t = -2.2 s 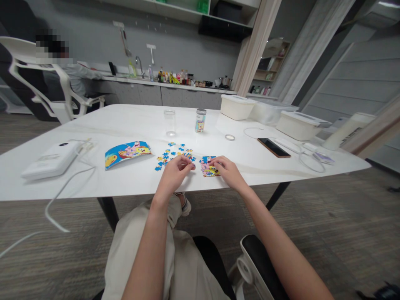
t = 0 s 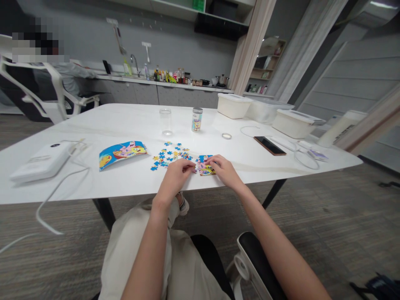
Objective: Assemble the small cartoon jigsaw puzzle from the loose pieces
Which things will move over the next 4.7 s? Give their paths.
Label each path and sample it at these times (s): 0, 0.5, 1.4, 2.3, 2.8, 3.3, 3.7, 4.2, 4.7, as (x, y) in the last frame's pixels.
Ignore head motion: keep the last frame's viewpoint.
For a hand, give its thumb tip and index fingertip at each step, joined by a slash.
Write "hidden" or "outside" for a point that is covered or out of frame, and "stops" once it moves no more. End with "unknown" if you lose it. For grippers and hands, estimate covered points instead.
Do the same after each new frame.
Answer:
left hand: (193, 168)/(197, 168) (194, 167)/(201, 169) (197, 174)/(202, 173) (194, 172)/(196, 170) (180, 161)/(175, 178) (173, 162)/(166, 174) (153, 157)/(151, 173) (171, 169)/(168, 172) (184, 169)/(186, 167)

